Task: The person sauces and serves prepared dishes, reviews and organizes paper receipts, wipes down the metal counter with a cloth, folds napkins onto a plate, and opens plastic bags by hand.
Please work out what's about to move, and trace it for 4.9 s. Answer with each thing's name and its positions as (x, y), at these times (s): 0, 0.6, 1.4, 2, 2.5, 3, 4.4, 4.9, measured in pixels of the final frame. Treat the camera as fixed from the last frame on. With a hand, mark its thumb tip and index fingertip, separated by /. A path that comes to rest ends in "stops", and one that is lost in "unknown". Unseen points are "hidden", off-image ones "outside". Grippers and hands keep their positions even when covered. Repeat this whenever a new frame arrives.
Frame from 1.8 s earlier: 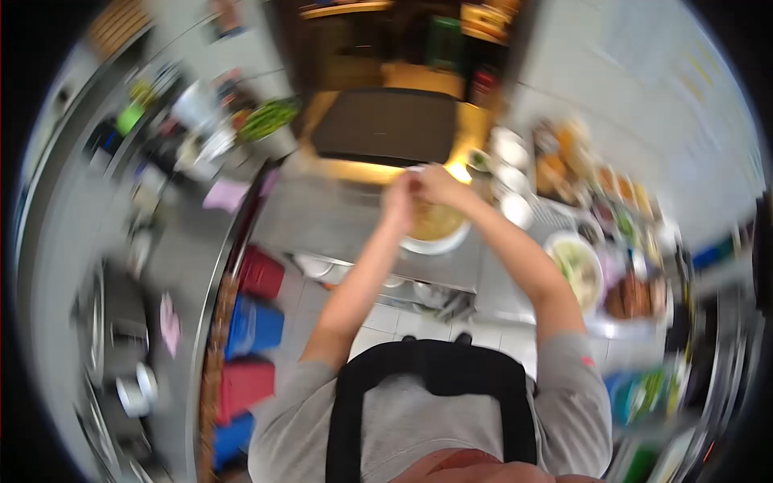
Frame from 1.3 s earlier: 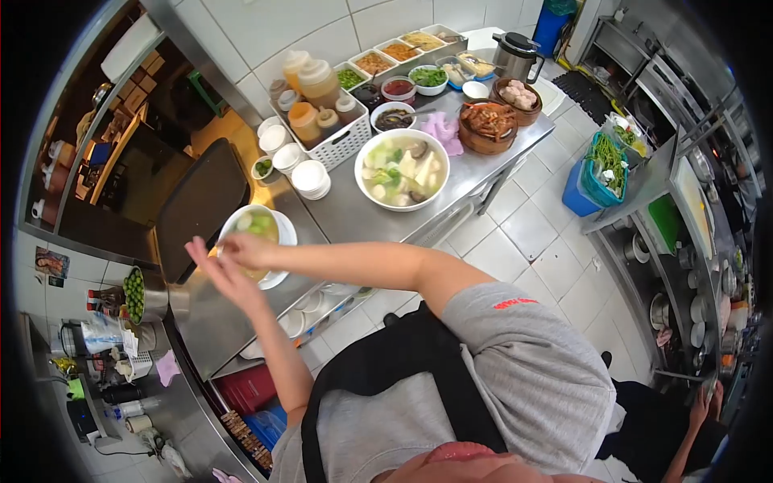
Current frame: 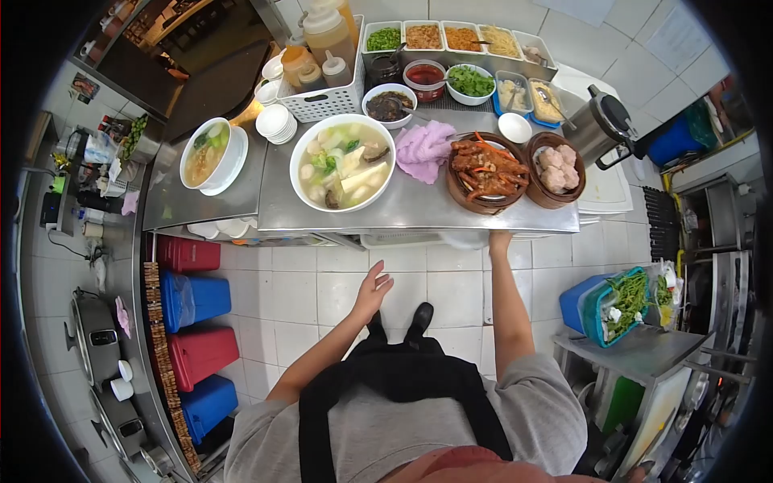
bamboo steamer of chicken feet: (487, 173) (487, 173) (481, 177) (402, 188) (357, 191) (361, 147) (331, 113) (367, 103)
white round plate: hidden (420, 286) (461, 228) (411, 200) (368, 200) (370, 159) (343, 121) (375, 115)
metal spoon: (415, 115) (415, 115) (415, 115) (400, 109) (403, 102) (422, 64) (433, 78) (454, 68)
left hand: (392, 281)/(383, 261) (378, 272)/(394, 273) (407, 226)/(427, 219) (343, 216)/(368, 199) (297, 224)/(322, 204) (303, 180)/(327, 166) (275, 146)/(299, 130) (309, 132)/(334, 121)
right hand: (488, 222)/(499, 213) (523, 148)/(523, 140) (495, 134)/(468, 133) (407, 114)/(401, 108) (412, 85)/(407, 92) (448, 45)/(437, 51) (437, 72)/(444, 70) (481, 57)/(473, 60)

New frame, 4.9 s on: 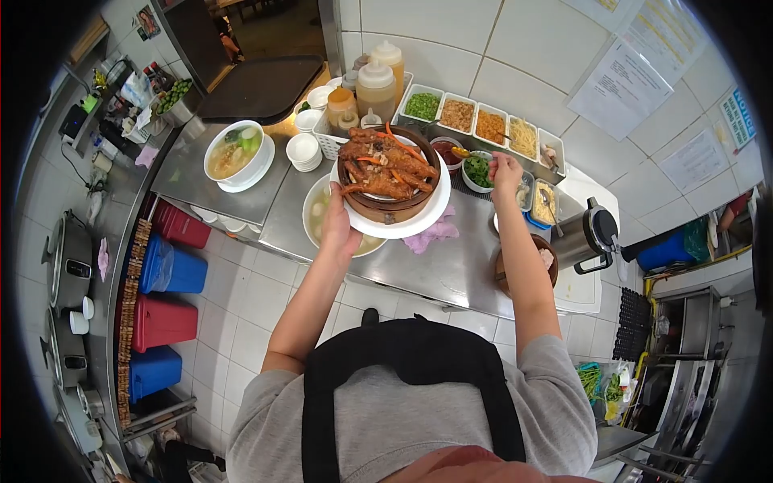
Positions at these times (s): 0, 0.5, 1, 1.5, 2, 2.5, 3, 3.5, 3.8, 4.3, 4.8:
bamboo steamer of chicken feet: (388, 173) (417, 165) (416, 163) (314, 178) (272, 198) (255, 199) (239, 201) (208, 251) (217, 246) (225, 226) (224, 197)
white round plate: (391, 185) (417, 178) (417, 176) (323, 189) (278, 208) (261, 209) (246, 210) (214, 259) (222, 256) (229, 234) (234, 204)
metal spoon: (473, 155) (452, 120) (463, 119) (418, 181) hidden hidden hidden hidden hidden hidden hidden
squeeze bottle of dark sauce: (347, 125) (347, 125) (347, 125) (347, 125) (347, 125) (345, 120) (245, 103) (203, 231) (193, 206) (243, 182) (262, 133)
left hand: (332, 182)/(356, 177) (363, 168)/(385, 164) (361, 170)/(383, 166) (265, 200)/(287, 186) (227, 224)/(250, 208) unknown
right hand: (500, 152)/(492, 152) (498, 108)/(483, 108) (513, 113)/(499, 112) (467, 153)/(469, 148) (353, 123)/(377, 100) (336, 132)/(352, 120) (228, 80)/(231, 66) (214, 247)/(200, 226) (201, 222)/(189, 198) (235, 210)/(224, 183) (246, 130)/(263, 96)

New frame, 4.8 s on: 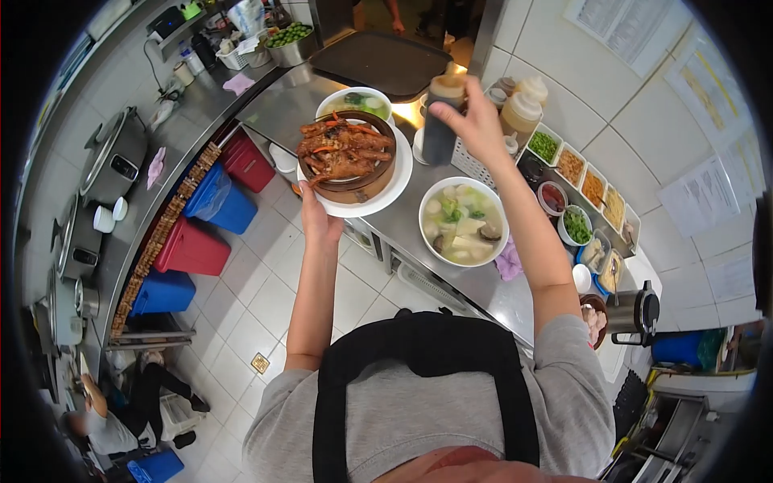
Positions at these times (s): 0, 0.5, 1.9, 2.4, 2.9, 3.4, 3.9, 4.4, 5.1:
bamboo steamer of chicken feet: (348, 157) (340, 177) (576, 284) (587, 285) (564, 257) (549, 251) (440, 223) (305, 179) (310, 143)
white round plate: (356, 168) (348, 187) (568, 292) (580, 294) (561, 270) (548, 265) (453, 240) (315, 189) (314, 150)
squeeze bottle of dark sauce: (442, 118) (485, 135) stops
squeeze bottle of reddish-brown sauce: hidden (502, 141) (653, 293) (632, 342) (611, 357) (617, 344) (611, 186) (507, 150) (507, 150)
left hand: (302, 180)/(322, 169) (299, 198)/(317, 187) (545, 255)/(556, 260) (559, 260)/(568, 267) (532, 242)/(543, 243) (510, 242)/(524, 240) (395, 237)/(413, 225) (276, 191)/(294, 182) (278, 154)/(293, 149)
right hand: (431, 108)/(451, 82) (478, 138)/(492, 120) (642, 296)/(650, 281) (624, 344)/(637, 323) (602, 365)/(613, 353) (610, 351)/(621, 344) (614, 190)/(631, 173) (538, 175)/(561, 168) (607, 343)/(610, 333)

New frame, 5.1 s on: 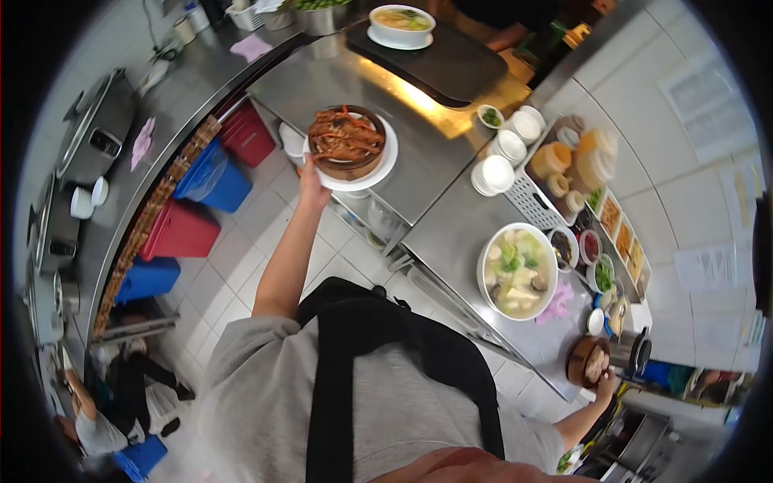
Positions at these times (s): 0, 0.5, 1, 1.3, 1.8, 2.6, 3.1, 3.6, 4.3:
bamboo steamer of chicken feet: (347, 142) (344, 119) (353, 96) (363, 105) (369, 78) (407, 76) (440, 70) (451, 75) (452, 71)
bamboo steamer of dumplings: (589, 362) (636, 340) (373, 71) (339, 57) (371, 42) (418, 39) (458, 47) (465, 56) (459, 50)
white round plate: (351, 152) (344, 130) (352, 113) (363, 110) (368, 80) (409, 77) (442, 74) stops
left hand: (307, 152)/(324, 146) (300, 125)/(321, 123) (318, 97)/(341, 100) (325, 88)/(343, 92) (331, 62)/(351, 66) (377, 49)/(395, 59) (415, 45)/(431, 55) (427, 38)/(443, 58) (390, 25)/(391, 44)
right hand: (602, 373)/(605, 365) (661, 356)/(665, 341) (408, 52)/(408, 41) (365, 33)/(365, 31) (399, 28)/(397, 29) (446, 33)/(448, 33) (483, 41)/(491, 53) (498, 56)/(492, 66) (505, 59)/(505, 70)

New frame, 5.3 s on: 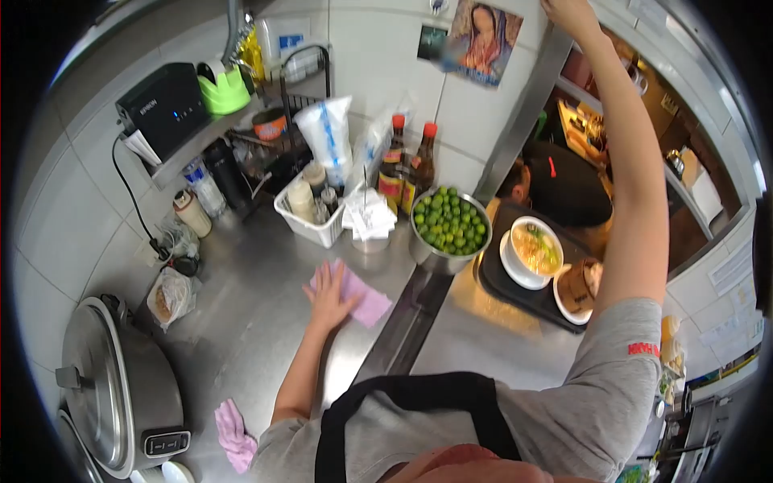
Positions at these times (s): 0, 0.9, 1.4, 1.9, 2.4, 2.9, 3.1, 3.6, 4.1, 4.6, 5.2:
white paper receipt: hidden (455, 349) (452, 349) (452, 348) (453, 348) (378, 178) (374, 190) (370, 226) stops
crumpled pink cloth: hidden hidden hidden hidden hidden hidden hidden hidden hidden (660, 425) (640, 419)
left hand: (361, 291)/(343, 264) (446, 363)/(445, 337) (441, 370)/(443, 342) (445, 371)/(441, 343) (444, 373)/(442, 343) (368, 169)/(361, 160) (365, 184)/(356, 176) (356, 288)/(342, 264) (367, 303)/(350, 270) (570, 413)/(577, 384) (587, 441)/(599, 421)
right hand: (548, 1)/outside (466, 380)/(460, 368) (461, 369)/(455, 361) (473, 368)/(466, 355) (472, 372)/(465, 359) (494, 386)/(503, 369) (489, 379)/(497, 361) (367, 317)/(362, 303) (433, 354)/(438, 325) (648, 441)/(652, 435) (642, 426)/(646, 420)

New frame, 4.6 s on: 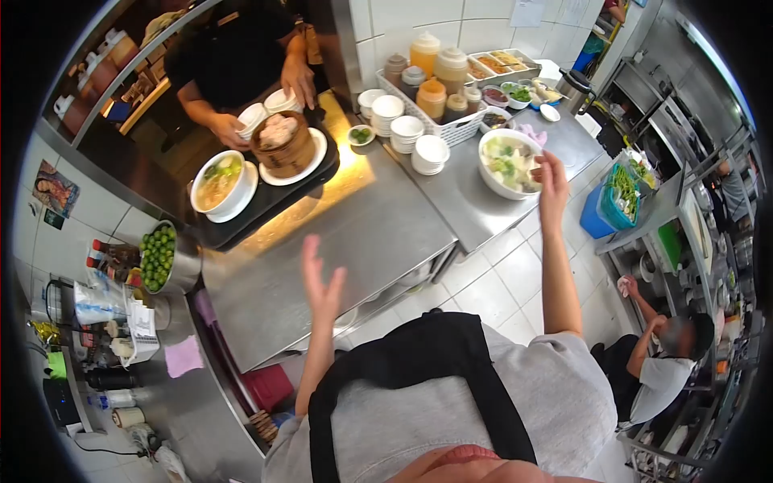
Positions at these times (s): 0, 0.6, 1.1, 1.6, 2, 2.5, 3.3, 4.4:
white round plate: hidden hidden hidden hidden hidden hidden (556, 208) (334, 255)
crumpled pink cloth: (533, 135) (533, 144) (569, 122) (535, 210) (554, 139) stops
left hand: (341, 270)/(312, 241) (448, 247)/(436, 216) (432, 246)/(414, 221) (456, 226)/(446, 199) (449, 229)/(436, 203) (446, 199)/(442, 179) (457, 151)/(452, 147) (317, 278)/(294, 258)
right hand: (541, 165)/(539, 154) (544, 147)/(543, 138) (575, 127)/(575, 122) (548, 194)/(544, 188) (584, 145)/(592, 139) (528, 187)/(526, 188) (568, 216)/(575, 217) (354, 193)/(351, 186)

